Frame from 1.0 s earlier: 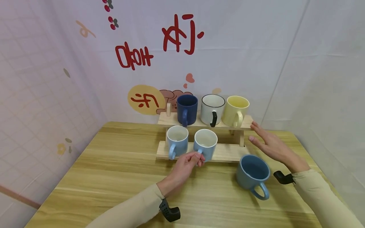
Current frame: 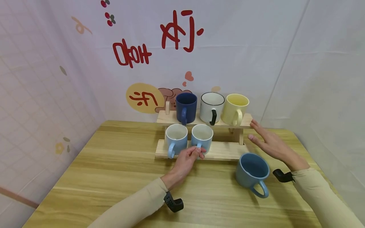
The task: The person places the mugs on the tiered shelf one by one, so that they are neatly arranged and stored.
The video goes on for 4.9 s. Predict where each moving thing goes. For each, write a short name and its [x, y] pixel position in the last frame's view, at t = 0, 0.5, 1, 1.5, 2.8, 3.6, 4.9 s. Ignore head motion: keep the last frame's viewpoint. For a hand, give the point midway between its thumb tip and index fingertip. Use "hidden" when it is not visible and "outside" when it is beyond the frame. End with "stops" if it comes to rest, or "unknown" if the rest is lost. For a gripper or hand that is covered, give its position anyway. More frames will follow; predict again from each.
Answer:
large teal-blue mug: [252, 171] [252, 171] [252, 171] [252, 171] [252, 171] [252, 171] [249, 159]
left hand: [203, 154] [200, 155] [185, 164] [163, 153] [161, 151] [160, 150] unknown

